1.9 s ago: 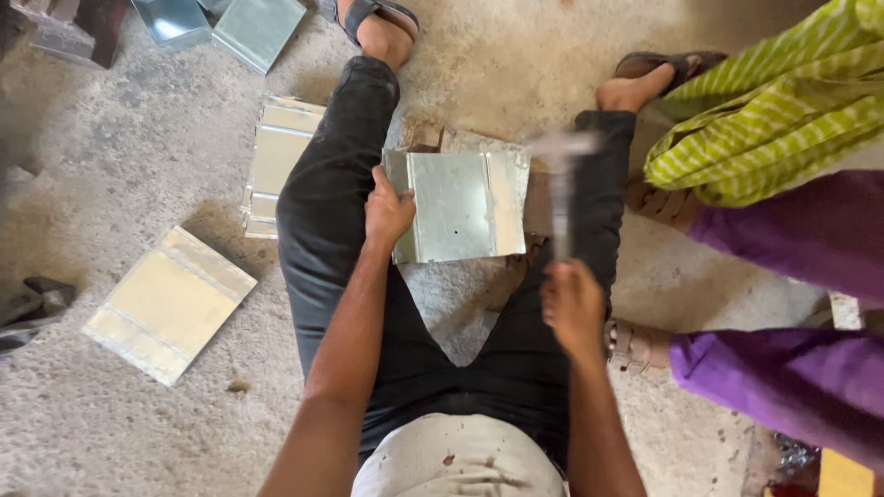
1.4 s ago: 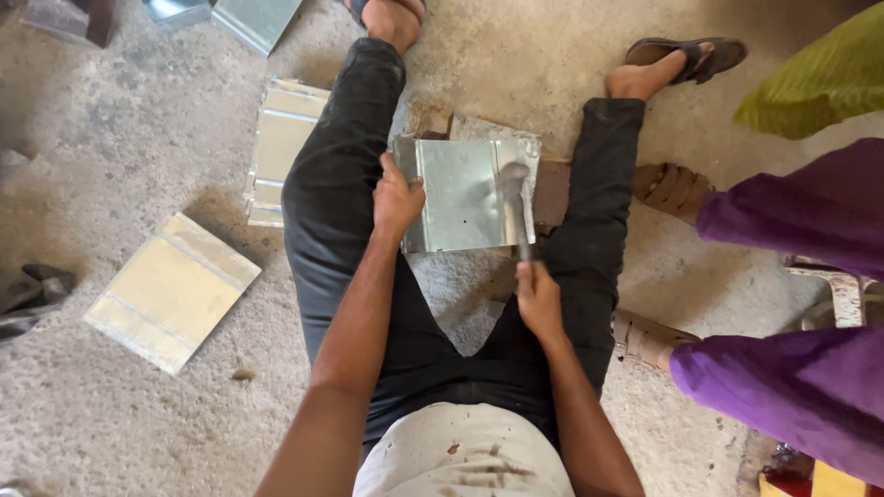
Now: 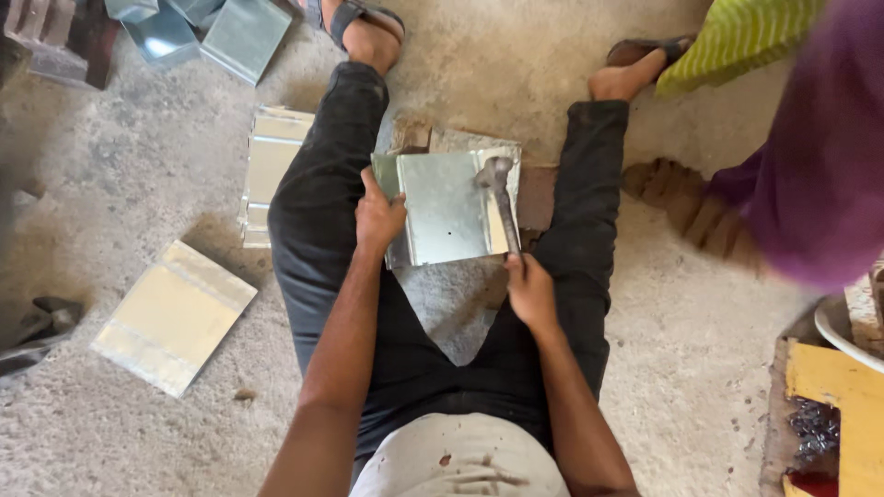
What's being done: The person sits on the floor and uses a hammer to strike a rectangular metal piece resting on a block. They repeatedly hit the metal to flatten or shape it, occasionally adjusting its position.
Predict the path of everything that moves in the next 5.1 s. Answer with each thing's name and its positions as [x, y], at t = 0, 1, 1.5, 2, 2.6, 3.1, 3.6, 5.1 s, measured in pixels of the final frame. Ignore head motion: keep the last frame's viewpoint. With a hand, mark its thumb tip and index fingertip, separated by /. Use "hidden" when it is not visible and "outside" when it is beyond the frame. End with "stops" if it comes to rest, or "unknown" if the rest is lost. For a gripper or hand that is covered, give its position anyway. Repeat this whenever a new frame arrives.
ball-peen hammer: [504, 207] [756, 228] [527, 178] [539, 199] [743, 274] [647, 137] [557, 161] [558, 225]
creased metal sheet with a small hole: [443, 207] [446, 206] [445, 208] [446, 213] [448, 210] [447, 209] [446, 209] [446, 164]
left hand: [402, 199]/[373, 169] [401, 200]/[371, 172] [399, 196]/[369, 173] [402, 200]/[372, 178] [403, 201]/[373, 179] [402, 201]/[374, 179] [402, 199]/[373, 176] [415, 174]/[385, 144]
right hand: [512, 256]/[508, 267] [681, 286]/[639, 257] [537, 240]/[526, 256] [534, 248]/[529, 252] [620, 271]/[602, 254] [601, 234]/[575, 240] [566, 231]/[545, 249] [534, 254]/[541, 262]

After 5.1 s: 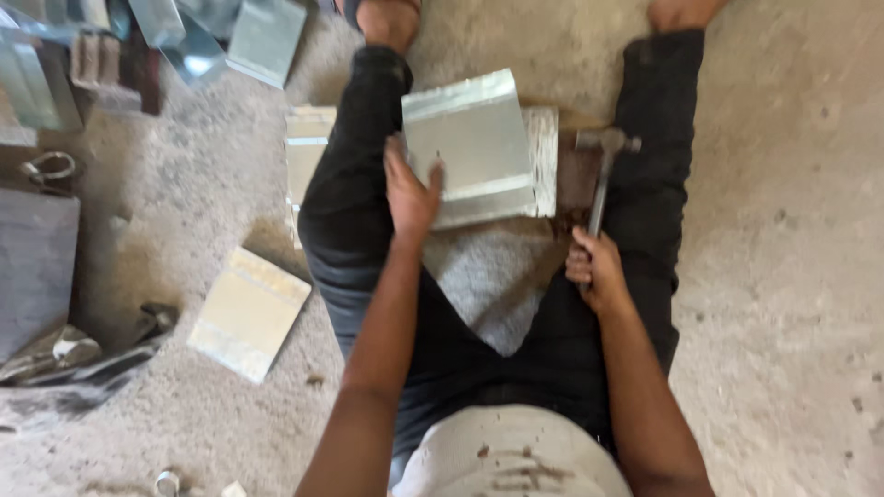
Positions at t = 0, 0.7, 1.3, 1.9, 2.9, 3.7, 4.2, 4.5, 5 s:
ball-peen hammer: [599, 193] [584, 177] [547, 175] [569, 183] [560, 194] [835, 279] [578, 198] [801, 324] [856, 248]
creased metal sheet with a small hole: [467, 149] [484, 159] [480, 144] [484, 134] [454, 135] [460, 146] [454, 137] [456, 144] [466, 147]
left hand: [437, 165]/[404, 139] [470, 216]/[461, 220] [440, 158]/[410, 145] [424, 149]/[401, 144] [437, 138]/[391, 144] [435, 145]/[397, 153] [430, 139]/[389, 148] [433, 145]/[392, 156] [437, 148]/[390, 151]
right hand: [575, 228]/[585, 235] [557, 230]/[570, 240] [535, 238]/[542, 225] [546, 233]/[552, 235] [561, 225]/[552, 248] [774, 296]/[693, 275] [589, 261]/[573, 277] [665, 312]/[628, 284] [759, 285]/[705, 274]

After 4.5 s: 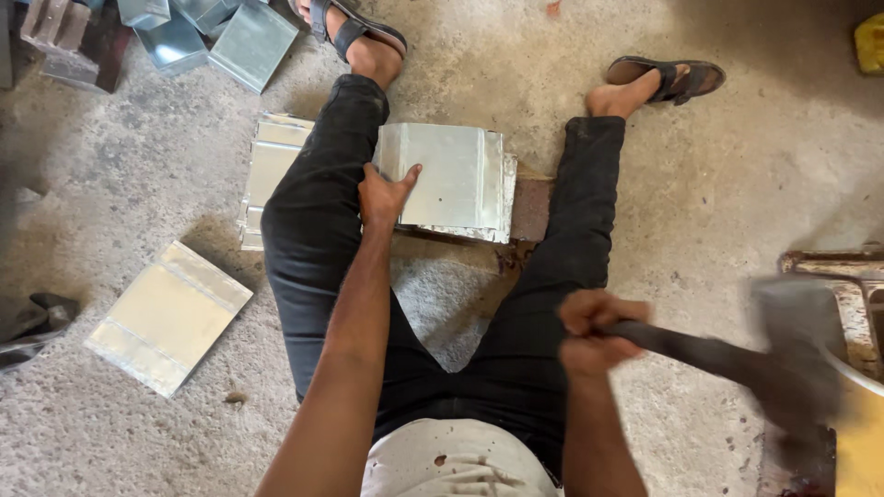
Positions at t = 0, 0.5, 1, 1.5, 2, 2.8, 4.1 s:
ball-peen hammer: [725, 359] [768, 299] [539, 225] [508, 233] [715, 312] [541, 214] [543, 172]
creased metal sheet with a small hole: [439, 175] [447, 181] [441, 189] [442, 188] [437, 194] [442, 202] [444, 209]
left hand: [421, 170]/[378, 173] [424, 174]/[376, 168] [420, 174]/[374, 170] [423, 179]/[377, 178] [418, 182]/[373, 182] [420, 190]/[374, 180] [422, 190]/[376, 189]
right hand: [620, 340]/[588, 315] [698, 321]/[654, 311] [549, 277]/[533, 291] [523, 270]/[512, 279] [626, 305]/[594, 280] [545, 261]/[536, 262] [549, 219]/[537, 242]

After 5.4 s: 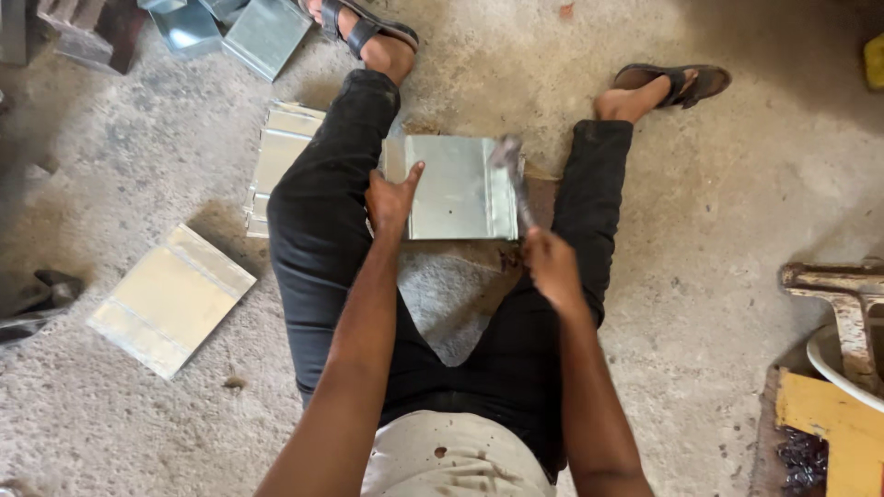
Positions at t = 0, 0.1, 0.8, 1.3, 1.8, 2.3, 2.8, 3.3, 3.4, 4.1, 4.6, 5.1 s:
ball-peen hammer: [519, 191] [546, 182] [508, 223] [531, 225] [597, 199] [542, 207] [556, 199] [544, 230] [554, 228] [543, 228] [544, 246] [539, 256]
creased metal sheet with a small hole: [449, 186] [445, 188] [446, 182] [440, 176] [444, 193] [443, 189] [442, 186] [446, 162] [445, 154] [483, 198] [484, 223] [477, 245]
left hand: [424, 169]/[383, 177] [422, 169]/[385, 181] [420, 161]/[387, 174] [417, 162]/[384, 176] [421, 174]/[387, 182] [416, 173]/[384, 184] [411, 165]/[381, 179] [404, 154]/[384, 163] [408, 156]/[391, 157] [450, 192]/[407, 174] [458, 202]/[434, 163] [477, 204]/[461, 158]
right hand: [532, 234]/[528, 251] [553, 237]/[539, 259] [520, 262]/[515, 280] [539, 280]/[528, 299] [577, 255]/[555, 270] [541, 244]/[533, 259] [555, 244]/[544, 267] [555, 260]/[537, 279] [561, 256]/[537, 274] [560, 252]/[533, 273] [533, 271]/[526, 294] [529, 286]/[532, 288]

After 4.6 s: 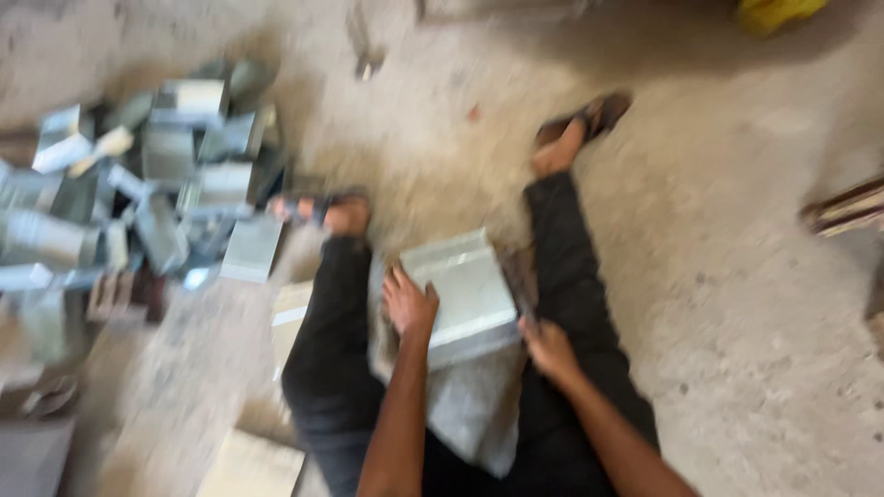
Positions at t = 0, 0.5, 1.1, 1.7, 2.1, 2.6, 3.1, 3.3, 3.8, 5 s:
ball-peen hammer: [522, 294] [519, 305] [533, 294] [506, 295] [497, 311] [553, 270] [500, 267] [585, 194] [526, 195] [533, 227]
creased metal sheet with a small hole: [460, 297] [463, 318] [434, 318] [442, 300] [451, 305] [439, 305] [441, 303] [436, 304] [432, 302] [431, 298]
left hand: [431, 288]/[398, 266] [447, 284]/[418, 252] [395, 288]/[356, 270] [395, 316]/[379, 320] [417, 296]/[388, 294] [413, 294]/[380, 302] [407, 292]/[379, 306] [404, 292]/[379, 304] stops
right hand: [521, 321]/[528, 344] [521, 336]/[528, 336] [528, 329]/[532, 336] [511, 334]/[514, 338] [502, 343]/[505, 350] [575, 326]/[547, 336] [516, 288]/[520, 310] [581, 261]/[561, 275] [549, 249]/[542, 273] [548, 301]/[553, 320]

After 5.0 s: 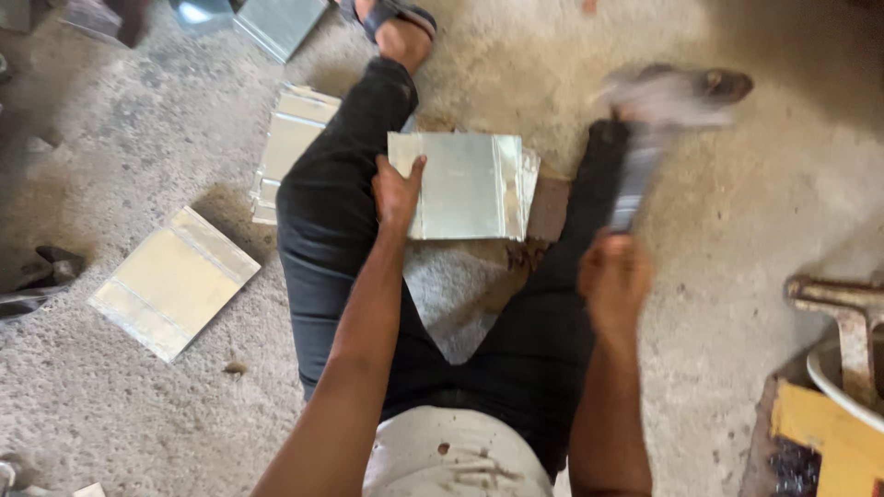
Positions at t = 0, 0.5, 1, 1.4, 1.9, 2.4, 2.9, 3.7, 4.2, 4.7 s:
ball-peen hammer: [641, 163] [541, 198] [545, 216] [726, 254] [725, 217] [581, 193] [524, 235] [559, 209] [537, 223] [526, 239]
creased metal sheet with a small hole: [456, 185] [457, 184] [452, 183] [450, 181] [460, 179] [457, 167] [447, 181] [449, 171] stops
left hand: [425, 163]/[394, 167] [430, 167]/[392, 165] [426, 167]/[388, 167] [420, 166]/[386, 158] [425, 167]/[389, 156] [421, 169]/[381, 141] [422, 182]/[381, 160] [413, 164]/[379, 144] [414, 157]/[380, 135] [411, 157]/[379, 137]
right hand: [614, 247]/[599, 266] [540, 240]/[537, 255] [545, 253]/[537, 260] [634, 293]/[604, 280] [656, 296]/[621, 291] [582, 266]/[563, 275] [533, 281]/[529, 280] [555, 274]/[540, 286] [532, 269]/[523, 285] [529, 287]/[522, 296]

